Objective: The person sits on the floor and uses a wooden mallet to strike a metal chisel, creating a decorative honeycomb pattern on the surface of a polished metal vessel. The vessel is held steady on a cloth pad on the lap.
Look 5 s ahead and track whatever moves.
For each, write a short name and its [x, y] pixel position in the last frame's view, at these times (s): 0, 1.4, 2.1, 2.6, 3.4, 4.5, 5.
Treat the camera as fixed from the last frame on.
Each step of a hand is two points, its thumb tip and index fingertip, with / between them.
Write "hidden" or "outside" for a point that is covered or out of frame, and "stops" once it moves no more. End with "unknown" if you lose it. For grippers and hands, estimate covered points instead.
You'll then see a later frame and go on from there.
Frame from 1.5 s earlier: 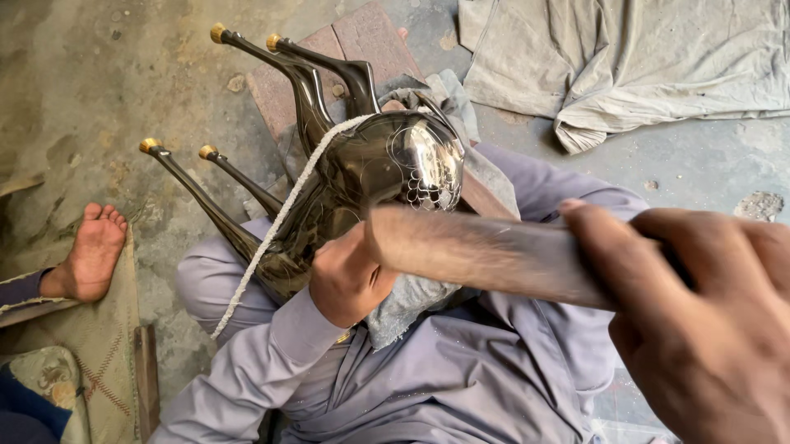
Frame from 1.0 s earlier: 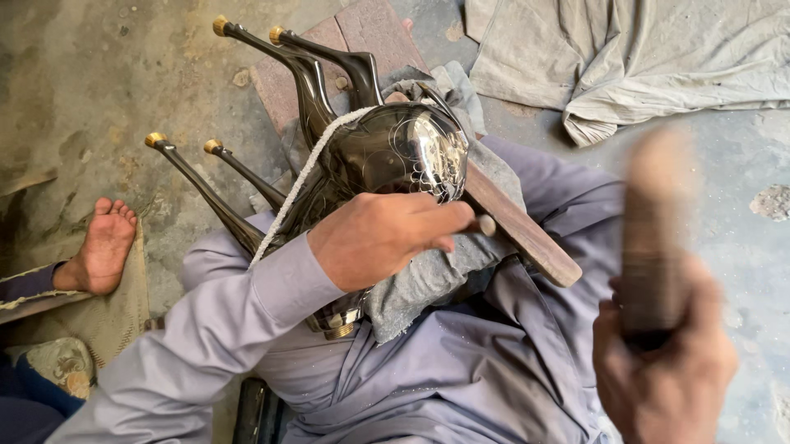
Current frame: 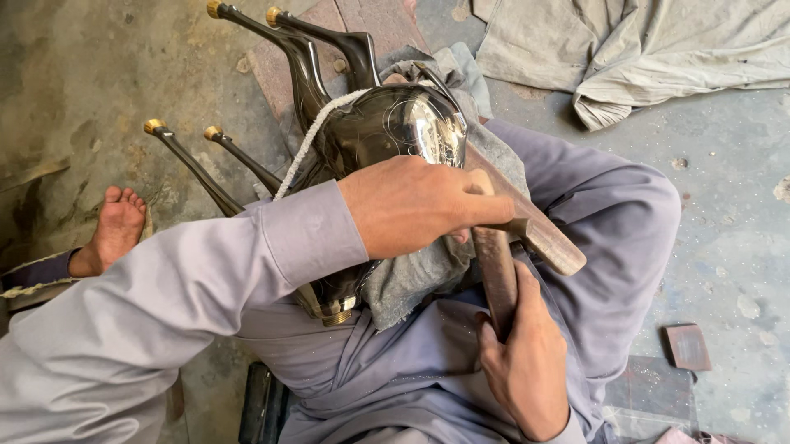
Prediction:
wooden mallet: [496, 271] [554, 193] [582, 254] [583, 269] [642, 327] [521, 208] [557, 263]
metal chisel: [504, 224] [374, 238] [446, 229] [498, 222] [494, 242] [375, 255] [422, 247]
left hand: [465, 221]/[509, 208] [407, 225]/[380, 222] [422, 230]/[411, 206] [454, 216]/[485, 206] [453, 239]/[488, 227] [403, 241]/[380, 240] [425, 234]/[422, 219]
right hand: [492, 322]/[518, 261] [614, 194]/[585, 171] [677, 295]/[621, 202] [592, 321]/[628, 278] [580, 325]/[638, 294] [567, 203]/[537, 181] [628, 290]/[579, 234]

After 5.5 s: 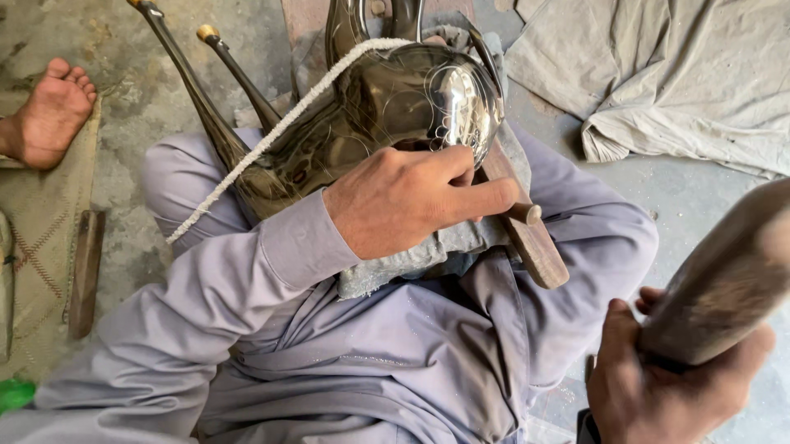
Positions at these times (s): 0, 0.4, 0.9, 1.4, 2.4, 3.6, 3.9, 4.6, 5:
wooden mallet: [716, 281] [657, 294] [670, 307] [680, 284] [574, 295] [587, 223] [640, 242] [780, 239] [637, 180]
metal chisel: [521, 211] [535, 212] [524, 178] [550, 206] hidden [418, 169] [457, 187] [436, 140] [453, 151]
left hand: [461, 192]/[520, 187] [486, 202]/[517, 197] [500, 195]/[560, 166] [510, 188]/[563, 183] [422, 213]/[409, 184] [435, 198]/[421, 154] [455, 204]/[464, 165] [446, 178]/[444, 120] [453, 185]/[452, 138]
right hand: [625, 313]/[720, 291] [589, 334]/[637, 298] [593, 344]/[653, 326] [603, 318]/[665, 292] [686, 347]/[639, 215] [675, 283]/[722, 152] [693, 306]/[752, 214] [735, 333]/outside [756, 297]/[767, 166]

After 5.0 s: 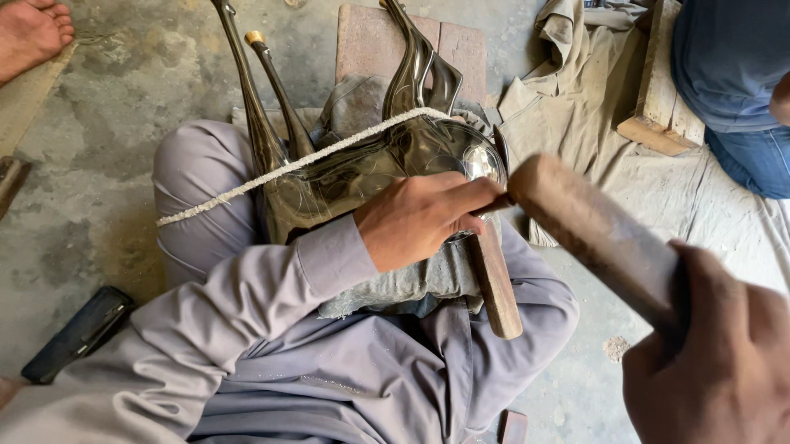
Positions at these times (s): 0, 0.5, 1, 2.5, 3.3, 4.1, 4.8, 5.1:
wooden mallet: [617, 253] [610, 257] [611, 264] [653, 154] [653, 110] [573, 242] [624, 172] [652, 111]
metal chisel: [494, 203] [467, 197] [491, 206] [440, 146] [507, 131] [549, 172] [523, 154] [473, 153]
left hand: [486, 227]/[496, 194] [475, 215]/[466, 179] [487, 224]/[490, 193] [471, 155]/[454, 145] [506, 162]/[513, 115] [516, 189]/[561, 157] [477, 156]/[525, 136] [480, 176]/[480, 144]
right hand: [669, 333]/[691, 259] [689, 344]/[691, 240] [670, 357]/[689, 285] [681, 198]/[711, 133] [703, 159]/[718, 80] [587, 284]/[604, 240] [663, 215]/[685, 158] [696, 165]/[696, 76]

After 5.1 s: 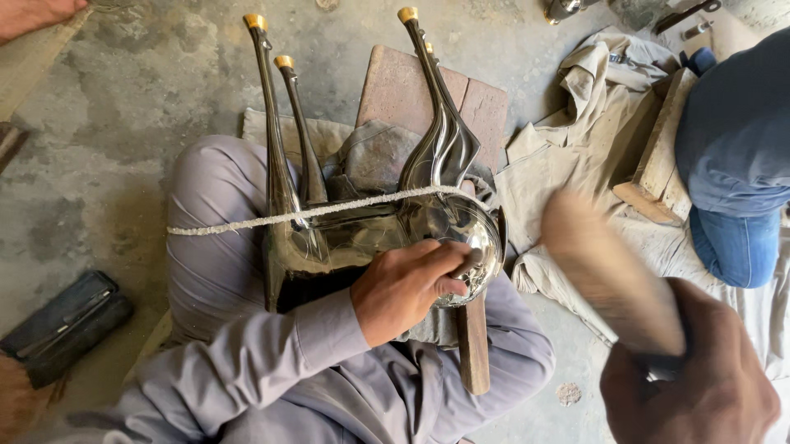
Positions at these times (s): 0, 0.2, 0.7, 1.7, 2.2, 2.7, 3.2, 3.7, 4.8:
wooden mallet: [620, 286] [556, 294] [573, 270] [599, 313] [533, 345] [578, 353] [582, 285] [496, 307] [575, 391]
metal chisel: [464, 264] [448, 262] [409, 258] [489, 261] [522, 301] [521, 301] [467, 258] hidden [357, 231]
left hand: [466, 285]/[471, 258] [453, 290]/[448, 263] [440, 272]/[417, 254] [474, 283]/[481, 257] [494, 287]/[533, 282] [479, 286]/[508, 284] [457, 279]/[469, 249] [419, 295]/[417, 281] [388, 268]/[363, 229]
right hand: [643, 345]/[659, 275] [633, 362]/[624, 286] [618, 300]/[609, 257] [641, 369]/[656, 308] [547, 384]/[564, 342] [561, 383]/[603, 367] [616, 349]/[634, 286] [547, 338]/[546, 259] [587, 406]/[627, 407]

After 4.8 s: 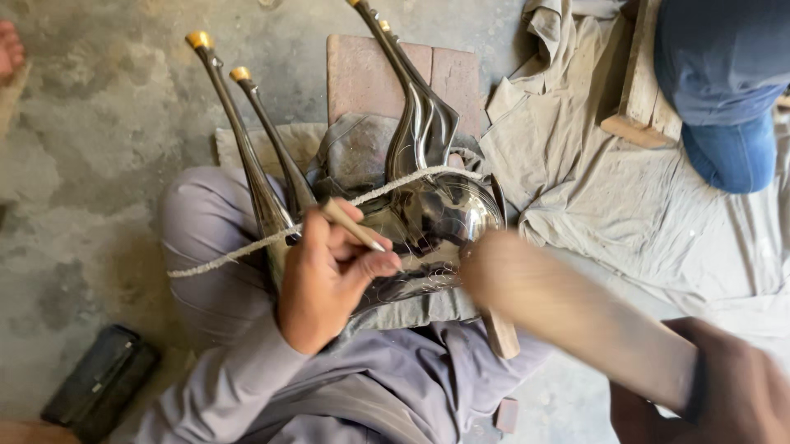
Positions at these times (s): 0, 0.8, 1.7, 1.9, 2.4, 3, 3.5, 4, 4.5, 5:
wooden mallet: [605, 335] [465, 353] [537, 332] [544, 301] [544, 310] [512, 377] [489, 374] [588, 352] [520, 268] [536, 324]
metal chisel: [353, 226] [514, 328] [508, 278] [492, 253] [477, 245] [505, 324] [488, 341] [508, 287] [442, 246] [495, 268]
left hand: [393, 256]/[359, 223] [486, 306]/[524, 328] [485, 282]/[528, 274] [487, 275]/[507, 244] [484, 269]/[474, 240] [483, 307]/[498, 316] [475, 314]/[480, 323] [476, 290]/[523, 279] [459, 267]/[444, 246] [480, 290]/[504, 257]
right hand: [619, 348]/[660, 340] [423, 377]/[444, 376] [511, 375]/[547, 370] [550, 361]/[584, 335] [553, 369]/[586, 336] [454, 389]/[488, 394] [434, 365]/[464, 369] [514, 380]/[546, 379] [565, 340]/[589, 291] [514, 367]/[560, 325]

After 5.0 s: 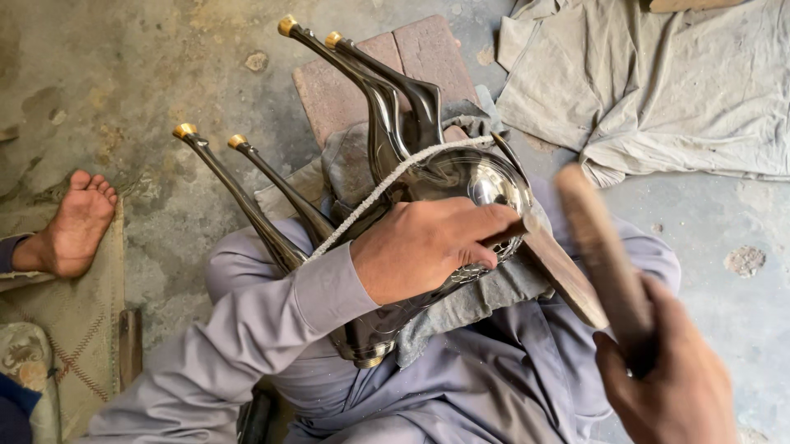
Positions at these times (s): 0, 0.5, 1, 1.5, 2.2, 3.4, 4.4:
wooden mallet: [611, 277] [642, 318] [573, 369] [685, 292] [590, 248] [710, 293] [606, 228]
metal chisel: [506, 232] [543, 265] [537, 322] [522, 248] [444, 228] [523, 255] [462, 246]
left hand: [498, 263]/[512, 214] [502, 270]/[556, 246] [508, 294]/[518, 300] [482, 262]/[533, 231] [464, 251]/[442, 229] [488, 272]/[515, 247] [476, 272]/[465, 235]
right hand: [599, 338]/[644, 269] [651, 372]/[684, 333] [544, 391]/[600, 381] [638, 333]/[674, 295] [687, 300]/[648, 216] [631, 337]/[666, 308] [682, 264]/[648, 221]

